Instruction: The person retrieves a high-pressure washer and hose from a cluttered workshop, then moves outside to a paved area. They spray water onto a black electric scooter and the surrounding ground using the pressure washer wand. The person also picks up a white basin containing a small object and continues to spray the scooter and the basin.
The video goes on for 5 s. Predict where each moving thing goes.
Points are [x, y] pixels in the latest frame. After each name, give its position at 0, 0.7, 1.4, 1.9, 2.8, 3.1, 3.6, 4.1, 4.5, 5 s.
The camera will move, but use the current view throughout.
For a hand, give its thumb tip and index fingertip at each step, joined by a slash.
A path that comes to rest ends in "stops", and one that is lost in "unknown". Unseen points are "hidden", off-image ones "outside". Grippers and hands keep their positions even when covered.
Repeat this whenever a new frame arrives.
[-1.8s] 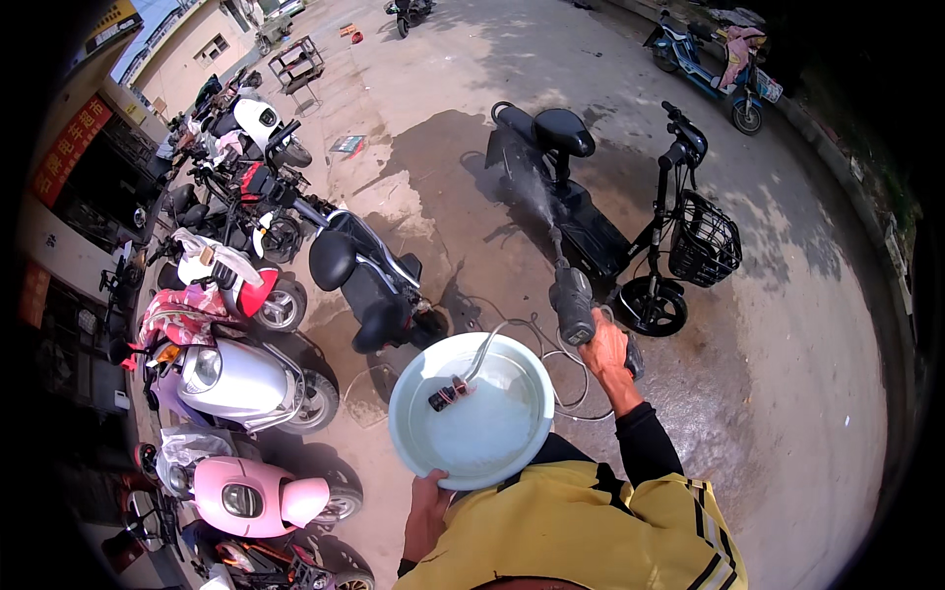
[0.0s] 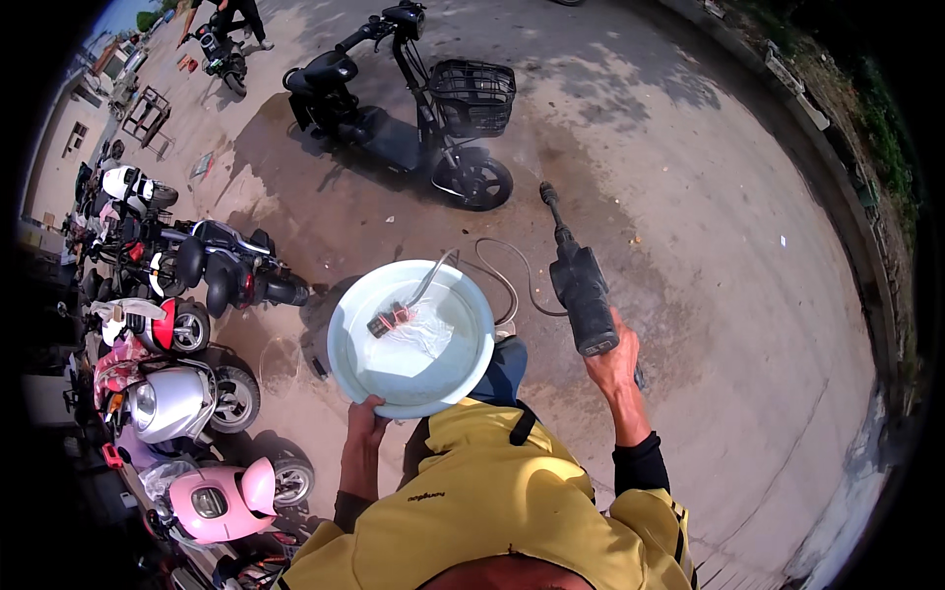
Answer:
pale blue-white plastic basin: [411, 339] [516, 272] [604, 220] [622, 163] [592, 78] [597, 65] [584, 45] [583, 43] [593, 41] [578, 25]
black cordless pressure washer gun: [580, 291] [663, 187] [710, 106] [683, 41] outside outside outside [502, 22] [500, 36] [490, 42]
intake hose with red-black filter: [390, 319] [493, 252] [577, 209] [597, 153] [570, 76] [581, 67] [571, 49] [571, 48] [584, 47] [572, 30]
left hand: [379, 400]/[376, 384] [491, 337]/[484, 327] [619, 278]/[598, 274] [649, 210]/[626, 210] [637, 96]/[619, 106] [646, 73]/[633, 86] [631, 45]/[623, 55] [630, 30]/[624, 47] [633, 16]/[633, 33] outside/[615, 12]
right hand: [583, 334]/[595, 320] [684, 218]/[684, 205] [734, 123]/[727, 111] [710, 63]/[702, 53] outside outside outside [519, 17]/[512, 21] [514, 30]/[507, 35] [502, 35]/[496, 41]

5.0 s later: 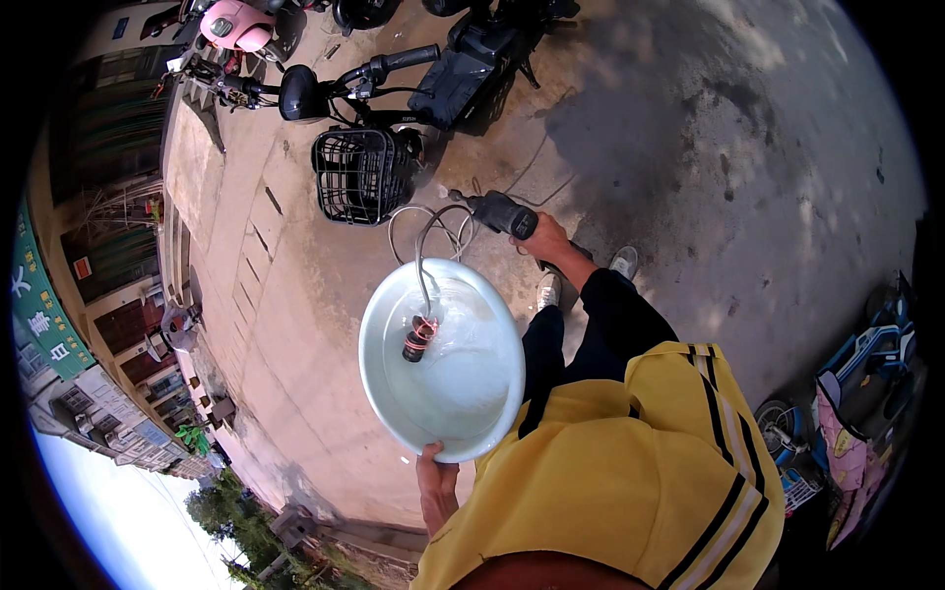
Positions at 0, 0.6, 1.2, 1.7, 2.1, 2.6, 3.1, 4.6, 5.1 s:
pale blue-white plastic basin: [442, 360] [492, 300] [519, 194] [551, 140] [604, 128] [632, 130] [638, 149] [577, 298] [580, 324]
black cordless pressure washer gun: [499, 214] [643, 128] [672, 62] [678, 17] outside [732, 4] outside [653, 113] [640, 98]
intake hose with red-black filter: [419, 339] [467, 276] [490, 169] [520, 114] [569, 110] [595, 112] [604, 135] [538, 300] [544, 333]
left hand: [441, 447]/[432, 425] [475, 394]/[465, 368] [484, 290]/[473, 265] [529, 233]/[512, 215] [612, 218]/[585, 206] [654, 223]/[623, 211] [666, 245]/[636, 235] [612, 388]/[593, 374] [621, 399]/[605, 389]
right hand: [513, 239]/[524, 228] [643, 169]/[655, 165] [678, 95]/[687, 86] [709, 48]/[704, 32] [755, 14]/[748, 3] [763, 19]/[753, 6] [762, 18]/outside [702, 147]/[683, 117] [698, 147]/[678, 122]

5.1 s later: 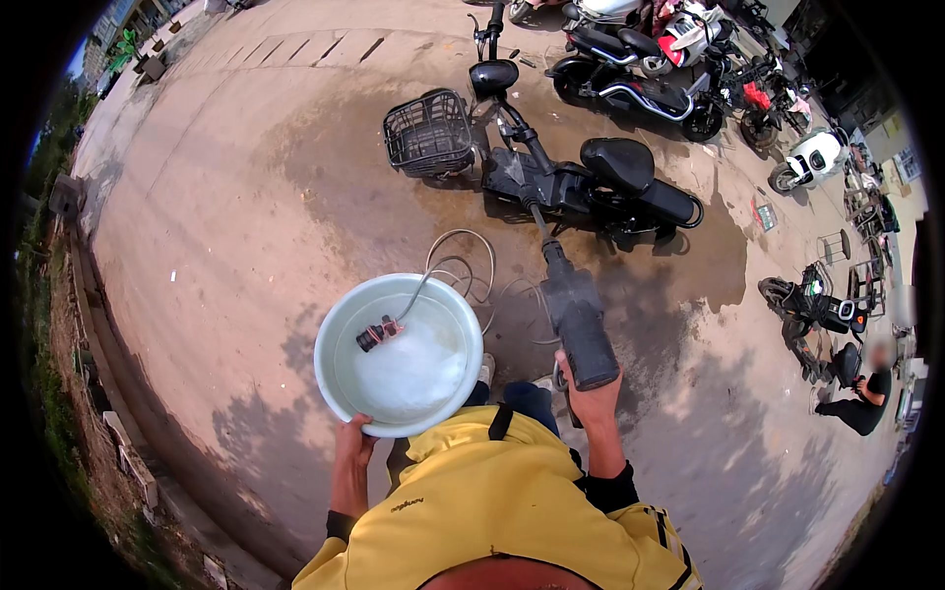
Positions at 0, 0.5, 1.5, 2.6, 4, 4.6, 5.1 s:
pale blue-white plastic basin: [399, 355] [404, 341] [408, 316] [431, 322] [427, 331] [434, 324] [459, 312]
black cordless pressure washer gun: [573, 314] [567, 294] [619, 316] [596, 306] [543, 292] [580, 273] [694, 352]
intake hose with red-black filter: [378, 333] [384, 318] [399, 294] [422, 295] [412, 307] [422, 299] [451, 284]
left hand: [368, 418]/[364, 403] [371, 403]/[367, 388] [365, 375]/[364, 363] [382, 379]/[380, 364] [385, 387]/[384, 374] [386, 379]/[384, 363] [411, 361]/[407, 342]
right hand: [564, 358]/[572, 341] [580, 335]/[588, 312] [602, 327]/[606, 332] [587, 329]/[600, 323] [544, 320]/[552, 308] [570, 307]/[583, 287] [670, 371]/[676, 373]

